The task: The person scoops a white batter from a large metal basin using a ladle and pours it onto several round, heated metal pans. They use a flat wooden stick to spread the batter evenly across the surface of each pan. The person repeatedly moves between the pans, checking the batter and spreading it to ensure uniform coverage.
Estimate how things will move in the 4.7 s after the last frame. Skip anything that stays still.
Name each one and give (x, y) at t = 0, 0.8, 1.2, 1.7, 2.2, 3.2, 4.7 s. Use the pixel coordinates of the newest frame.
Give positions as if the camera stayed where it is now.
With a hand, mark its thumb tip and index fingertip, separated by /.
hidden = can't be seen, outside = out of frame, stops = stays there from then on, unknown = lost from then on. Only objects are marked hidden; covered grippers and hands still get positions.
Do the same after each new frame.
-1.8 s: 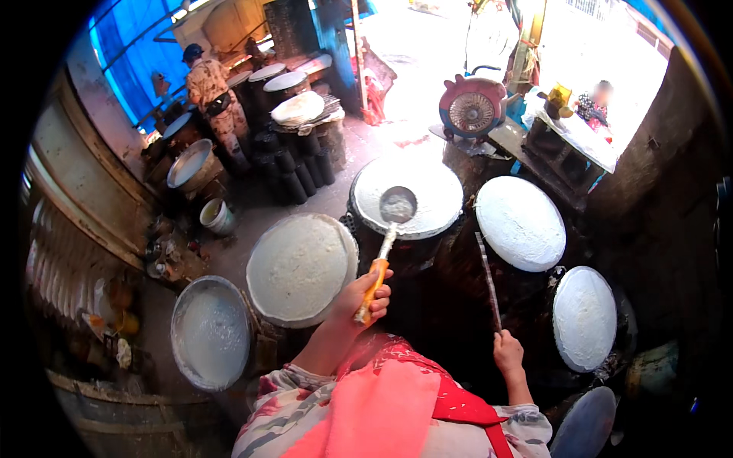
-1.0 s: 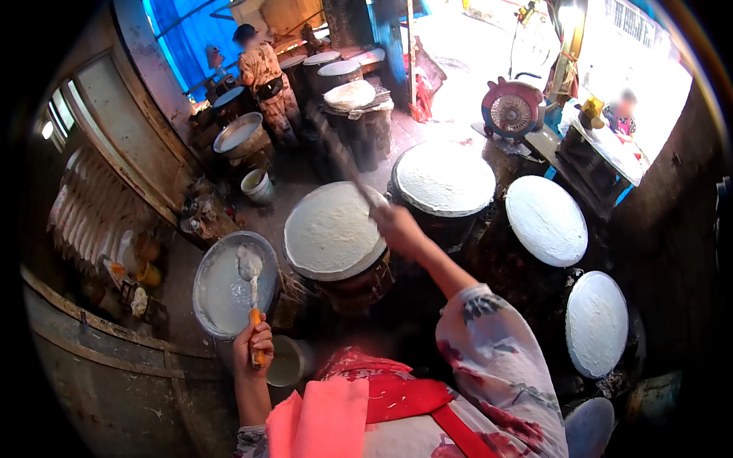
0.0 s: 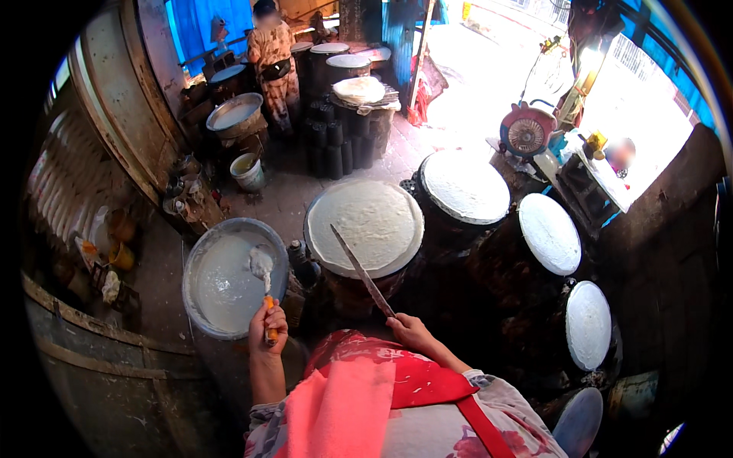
metal ladle with orange handle: (268, 291) (251, 307) (239, 306) (234, 315) (233, 336) (238, 325) (431, 333)
long flat wooden spreading stick: (363, 275) (334, 292) (317, 299) (302, 282) (283, 261) hidden outside
thin round cooked pancake: (364, 227) (364, 227) (364, 227) (364, 227) (364, 227) (367, 208) outside
left hand: (264, 300)/(274, 299) (250, 319)/(259, 318) (239, 316)/(246, 316) (235, 329)/(245, 325) (235, 351)/(245, 345) (241, 348)/(250, 340) (401, 327)/(407, 339)
right hand: (390, 319)/(391, 327) (365, 336)/(371, 339) (345, 342)/(353, 343) (364, 305)/(364, 301) (336, 267)/(338, 262) (376, 187)/(377, 190) outside

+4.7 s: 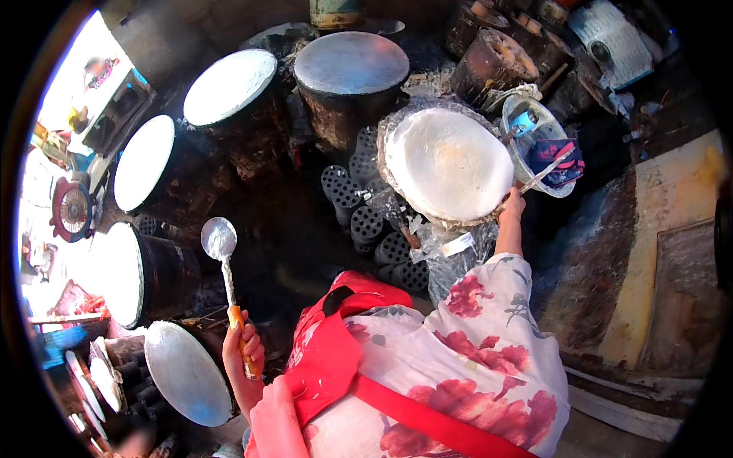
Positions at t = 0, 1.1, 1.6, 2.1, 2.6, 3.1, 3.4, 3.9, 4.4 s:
metal ladle with orange handle: (230, 292) (283, 424) (294, 422) (304, 418) outside outside (222, 449) (179, 353) (188, 379)
long flat wooden spreading stick: (545, 172) (282, 317) (285, 319) (290, 397) outside (235, 400) (187, 346) (185, 300) (176, 313)
left hand: (233, 324)/(243, 312) (306, 425)/(300, 416) (312, 415)/(314, 420) (322, 419)/(316, 411) outside outside/(308, 454) (238, 453)/(227, 439) (193, 348)/(191, 349) (214, 376)/(196, 385)
right hand: (511, 185)/(506, 189) (296, 270)/(296, 260) (295, 282)/(294, 274) (296, 375)/(308, 368) (291, 453)/(287, 441) (248, 369)/(257, 361) (217, 330)/(223, 327) (219, 294)/(226, 290) (206, 303)/(210, 298)

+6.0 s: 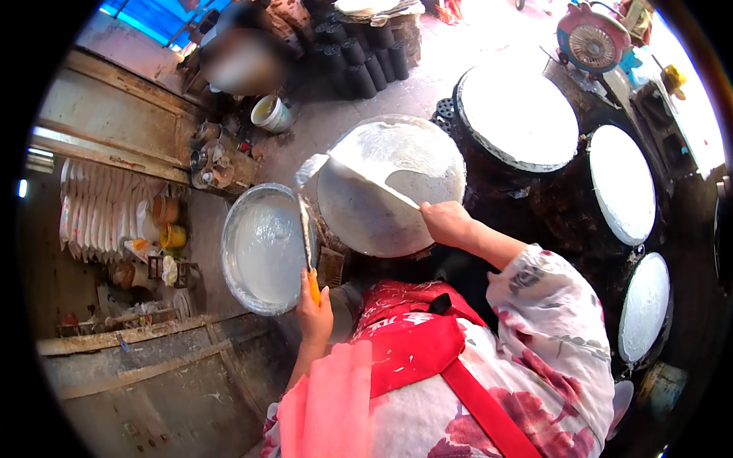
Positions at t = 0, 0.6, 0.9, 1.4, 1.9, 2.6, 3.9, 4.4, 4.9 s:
metal ladle with orange handle: (307, 235) (296, 265) (300, 276) (319, 271) (308, 250) (293, 263) (329, 257) (337, 259) (335, 260)
long flat wooden spreading stick: (376, 182) (383, 140) (397, 204) (407, 223) (412, 243) (433, 225) (427, 142) (416, 190) (417, 192)
left hand: (326, 289)/(303, 269) (323, 307)/(301, 294) (326, 312)/(306, 298) (339, 315)/(317, 296) (325, 300)/(310, 279) (306, 298)/(303, 280) (330, 287)/(335, 277) (339, 287)/(345, 279) (339, 284)/(343, 278)
right hand: (433, 218)/(433, 216) (435, 170)/(434, 170) (468, 203)/(467, 201) (483, 234)/(483, 231) (442, 286)/(446, 282) (448, 281)/(450, 283) (460, 190)/(462, 192) (452, 236)/(454, 237) (461, 227)/(465, 229)

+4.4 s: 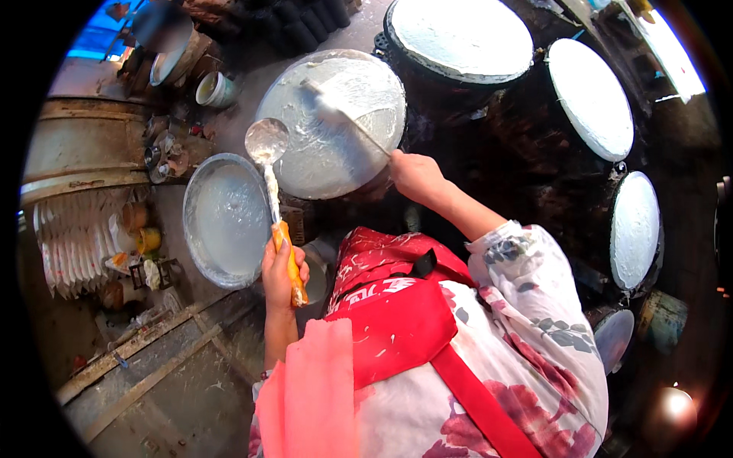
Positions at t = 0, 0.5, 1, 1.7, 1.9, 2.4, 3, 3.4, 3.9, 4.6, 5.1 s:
metal ladle with orange handle: (275, 210) (273, 212) (269, 211) (220, 211) (218, 205) (258, 133) (272, 142) (228, 159) (204, 238) (233, 277) (237, 262)
long flat wooden spreading stick: (353, 123) (354, 124) (367, 119) (349, 98) (302, 166) (360, 109) (321, 131) (309, 133) (375, 97) (360, 126) (339, 177)
left hand: (281, 239)/(288, 230) (281, 236)/(286, 229) (276, 229)/(281, 226) (218, 235)/(235, 220) (213, 228)/(231, 212) (259, 153)/(273, 147) (276, 158)/(287, 155) (223, 185)/(240, 164) (207, 264)/(214, 245) (240, 292)/(245, 281) (241, 276)/(250, 272)
right hand: (401, 164)/(405, 165) (409, 153)/(415, 155) (377, 185)/(384, 189) (372, 163)/(381, 166) (360, 199)/(370, 201) (386, 165)/(394, 173) (352, 174)/(360, 184) (357, 162)/(364, 171) (383, 121)/(378, 136) (386, 188)/(388, 199) (388, 217)/(389, 227)

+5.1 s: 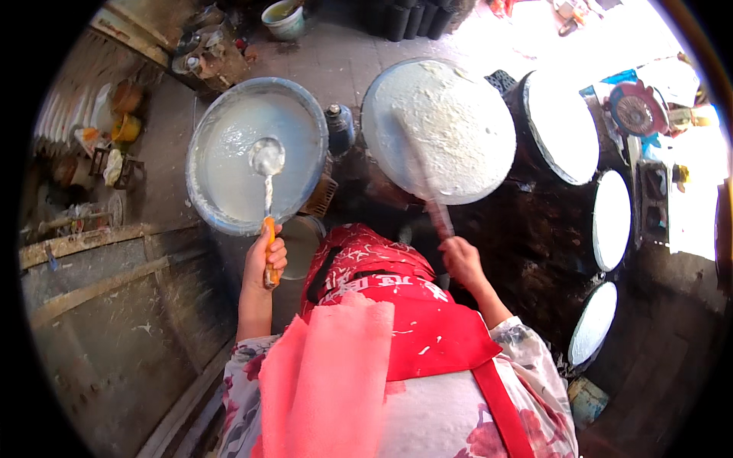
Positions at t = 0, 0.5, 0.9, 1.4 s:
metal ladle with orange handle: (268, 208) (281, 172) (295, 208) (181, 208)
long flat wooden spreading stick: (425, 181) (421, 170) (332, 184) (200, 145)
left hand: (265, 226)/(278, 227) (280, 202)/(271, 196) (285, 226)/(299, 226) (193, 246)/(211, 226)
right hand: (454, 239)/(447, 247) (443, 240)/(442, 248) (364, 220)/(365, 235) (295, 200)/(307, 205)

